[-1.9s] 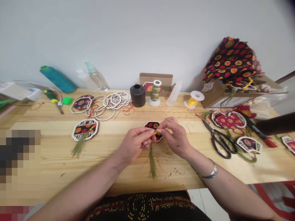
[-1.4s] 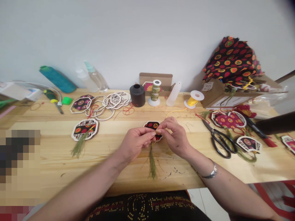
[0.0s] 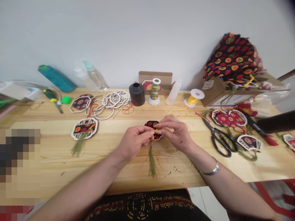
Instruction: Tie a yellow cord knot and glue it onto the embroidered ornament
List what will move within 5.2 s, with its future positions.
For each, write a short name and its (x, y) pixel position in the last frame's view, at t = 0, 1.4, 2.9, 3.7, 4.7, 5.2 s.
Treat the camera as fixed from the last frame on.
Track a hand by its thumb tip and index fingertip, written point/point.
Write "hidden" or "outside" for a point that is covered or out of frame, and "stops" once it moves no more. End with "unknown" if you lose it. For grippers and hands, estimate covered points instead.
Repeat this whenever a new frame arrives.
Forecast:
left hand: (156, 132)/(156, 134) (153, 137)/(160, 132) (155, 133)/(157, 125) (154, 135)/(160, 130) (155, 131)/(156, 130) (155, 132)/(157, 132)
right hand: (156, 130)/(155, 128) (159, 128)/(160, 135) (159, 127)/(160, 131) (159, 128)/(160, 132) (160, 125)/(157, 130) (157, 130)/(155, 128)

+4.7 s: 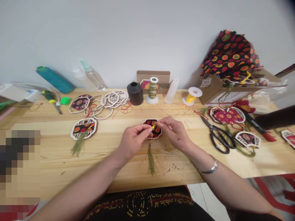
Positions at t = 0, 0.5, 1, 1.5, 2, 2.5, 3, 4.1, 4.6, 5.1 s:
left hand: (153, 129)/(155, 129) (153, 131)/(155, 130) (154, 131)/(156, 132) (154, 133)/(156, 135) (153, 131)/(155, 130) (152, 130)/(155, 130) (152, 130)/(154, 129) (153, 131)/(156, 129) (153, 130)/(155, 131) (156, 134)/(158, 133)
right hand: (158, 124)/(155, 128) (155, 128)/(153, 126) (156, 128)/(155, 129) (158, 127)/(157, 132) (159, 123)/(156, 126) (156, 127)/(156, 129) (155, 127)/(155, 129) (158, 127)/(157, 130) (154, 133)/(151, 127) (155, 131)/(156, 132)

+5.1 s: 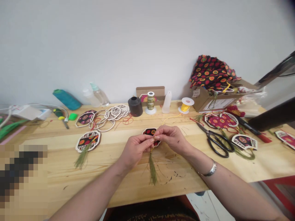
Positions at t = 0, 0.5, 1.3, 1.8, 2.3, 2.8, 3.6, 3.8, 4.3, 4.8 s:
yellow knotted cord: (154, 138) (153, 136) (149, 133) (151, 133) (149, 133) (148, 133) (154, 138) stops
left hand: (155, 140)/(157, 139) (155, 138)/(155, 139) (150, 134)/(150, 134) (151, 135)/(151, 135) (150, 134)/(149, 134) (149, 134)/(148, 133) (154, 140)/(156, 140) (154, 140)/(156, 140) (155, 139)/(156, 139) (152, 141)/(156, 139)
right hand: (154, 138)/(155, 138) (157, 130)/(155, 134) (168, 117)/(154, 133) (172, 115)/(153, 131) (163, 127)/(167, 134) (164, 124)/(168, 134) (155, 139)/(153, 136) (155, 139)/(153, 137) (156, 135)/(156, 138) (157, 135)/(158, 139)

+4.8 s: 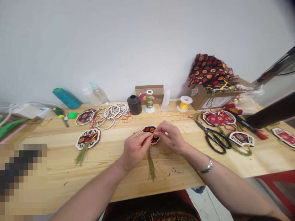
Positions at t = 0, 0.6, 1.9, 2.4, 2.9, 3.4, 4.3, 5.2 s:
right hand: (155, 132)/(157, 136) (156, 132)/(158, 139) (155, 131)/(156, 136) (156, 131)/(156, 136) (156, 131)/(156, 137) (160, 126)/(160, 134) (155, 132)/(155, 137) (157, 127)/(155, 132)

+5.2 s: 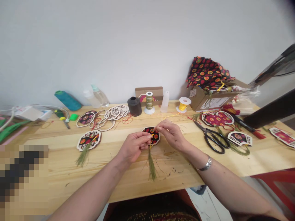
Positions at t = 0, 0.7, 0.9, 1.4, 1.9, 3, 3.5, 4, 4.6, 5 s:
yellow knotted cord: (153, 134) (152, 134) (150, 131) (151, 125) (151, 124) (142, 132) stops
translucent white glue bottle: (165, 102) (165, 102) (165, 102) (165, 102) (165, 102) (164, 103) (159, 117) (153, 131) (169, 123) (167, 122)
left hand: (153, 137)/(152, 138) (153, 136)/(152, 137) (150, 133)/(150, 133) (150, 125)/(154, 124) (151, 124)/(154, 127) (144, 130)/(145, 130) stops
right hand: (157, 128)/(155, 133) (158, 126)/(158, 130) (161, 123)/(161, 127) (160, 127)/(157, 128) (160, 128)/(157, 129) (162, 105)/(164, 104) (164, 122)/(157, 112) (159, 139)/(154, 128) (168, 127)/(168, 119) (168, 123)/(167, 127)

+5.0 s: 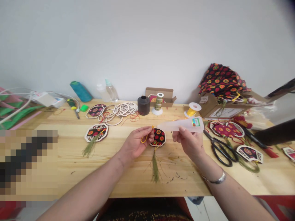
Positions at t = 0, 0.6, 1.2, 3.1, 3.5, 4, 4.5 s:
translucent white glue bottle: (183, 125) (181, 126) (180, 129) (181, 130) (187, 125) (186, 116) (175, 104)
right hand: (179, 127)/(177, 130) (179, 129)/(175, 126) (174, 134)/(174, 126) (173, 135)/(174, 126) (177, 128)/(179, 118) (185, 121)/(187, 116) (171, 107)/(174, 102)

